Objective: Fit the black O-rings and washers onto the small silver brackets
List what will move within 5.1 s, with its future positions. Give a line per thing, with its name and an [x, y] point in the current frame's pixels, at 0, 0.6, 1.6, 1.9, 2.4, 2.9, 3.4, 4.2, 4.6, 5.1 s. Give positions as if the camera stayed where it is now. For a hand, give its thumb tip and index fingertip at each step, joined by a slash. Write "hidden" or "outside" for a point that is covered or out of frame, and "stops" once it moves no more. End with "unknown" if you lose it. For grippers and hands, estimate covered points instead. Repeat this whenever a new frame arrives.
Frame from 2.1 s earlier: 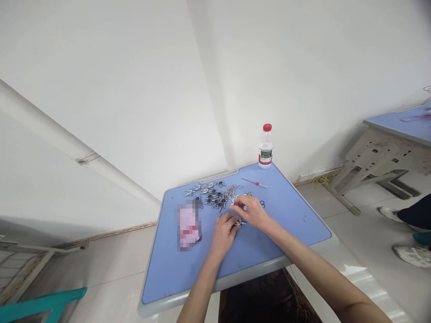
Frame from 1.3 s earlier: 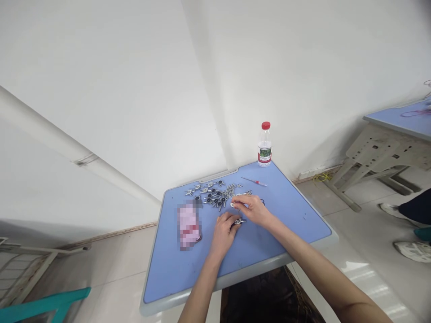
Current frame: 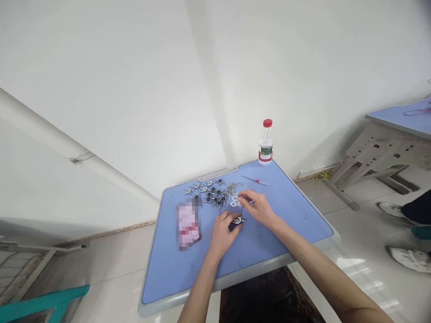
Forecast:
right hand: [240, 199]/[237, 198] [240, 198]/[238, 199] [239, 201]/[238, 202] [238, 203]/[237, 203] [237, 203]/[236, 203] [237, 203]/[235, 203] [240, 200]/[236, 199] [237, 209]/[228, 206] stops

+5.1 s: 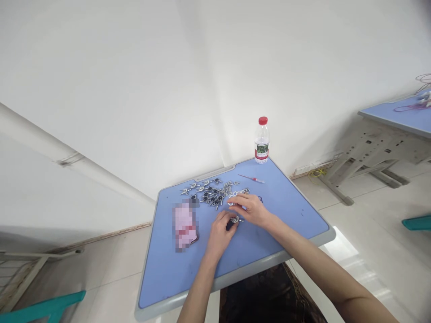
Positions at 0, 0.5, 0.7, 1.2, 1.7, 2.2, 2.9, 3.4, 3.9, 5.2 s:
right hand: [232, 206]/[226, 203] [234, 205]/[225, 201] [230, 205]/[224, 203] [233, 208]/[225, 203] [231, 208]/[229, 208] [236, 206]/[227, 205] [235, 204]/[232, 206] [232, 206]/[233, 209] [235, 206]/[226, 205] [232, 211]/[229, 213]

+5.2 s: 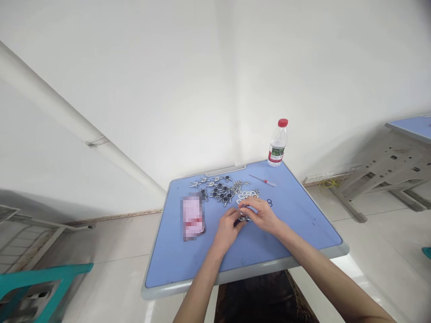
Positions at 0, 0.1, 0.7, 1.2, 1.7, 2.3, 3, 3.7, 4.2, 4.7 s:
right hand: [242, 208]/[239, 209] [243, 208]/[239, 209] [242, 210]/[238, 212] [238, 211]/[230, 211] [239, 206]/[235, 208] [242, 209]/[236, 207] [239, 210]/[234, 211] [246, 204]/[243, 202] [246, 207]/[241, 206] [242, 207]/[240, 209]

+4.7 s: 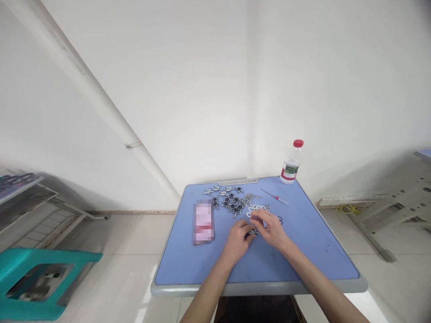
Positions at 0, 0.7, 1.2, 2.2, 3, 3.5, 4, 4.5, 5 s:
small thin screwdriver: [256, 224] [258, 223] [257, 225] [260, 219] [262, 217] [263, 219] [273, 207] stops
silver bracket with black ring and washer: [253, 232] [253, 234] [252, 235] [210, 192] [214, 190] [209, 192] stops
left hand: [254, 235]/[259, 229] [253, 237]/[257, 232] [253, 239]/[255, 233] [211, 196]/[214, 192] [212, 193]/[214, 190] [234, 220]/[240, 215] [237, 222]/[242, 214] [241, 223]/[246, 212] [241, 223]/[245, 210]
right hand: [253, 220]/[251, 221] [254, 218]/[253, 216] [257, 216]/[258, 213] [261, 210]/[261, 208] [263, 207]/[263, 208] [267, 209]/[266, 208] [278, 199]/[278, 199] [277, 197]/[278, 197] [274, 196]/[274, 196]

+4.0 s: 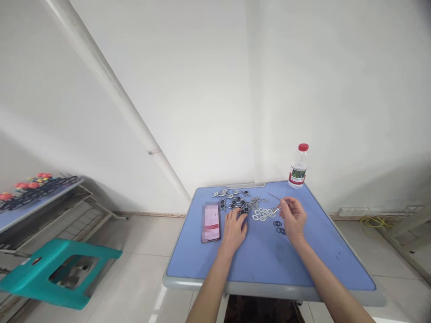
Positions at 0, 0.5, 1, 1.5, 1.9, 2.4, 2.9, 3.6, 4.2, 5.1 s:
left hand: [243, 223]/[248, 216] [246, 224]/[251, 213] [247, 224]/[251, 212] [247, 222]/[251, 210] [246, 222]/[251, 209] [265, 233]/[269, 220] [245, 206]/[237, 195] [246, 207]/[236, 197] [248, 209]/[238, 201] [250, 213]/[243, 201]
right hand: [282, 201]/[282, 201] [282, 199]/[283, 199] [279, 198]/[280, 198] [285, 194]/[285, 196] [289, 194]/[289, 195] [284, 200]/[286, 201] [279, 206]/[282, 206] [280, 206]/[282, 205] [281, 205]/[282, 204] [278, 201]/[279, 202]

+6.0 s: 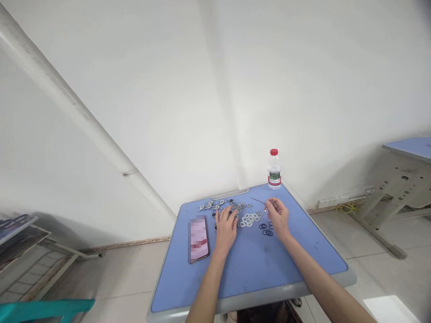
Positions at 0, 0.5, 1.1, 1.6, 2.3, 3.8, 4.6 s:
small thin screwdriver: [265, 212] [258, 210] [260, 208] [260, 207] [258, 209] [261, 215] [255, 217]
silver bracket with black center: hidden [227, 223] [236, 226] [244, 239] stops
left hand: [234, 218]/[238, 211] [231, 222]/[232, 219] [240, 229]/[237, 224] [248, 248]/[246, 237] [242, 243]/[251, 238] [222, 221]/[226, 221] [223, 222]/[228, 222]
right hand: [267, 201]/[267, 203] [259, 207]/[261, 207] [260, 205]/[261, 206] [261, 205]/[262, 206] [259, 209]/[259, 210] [266, 217]/[263, 219] [260, 218]/[257, 220]

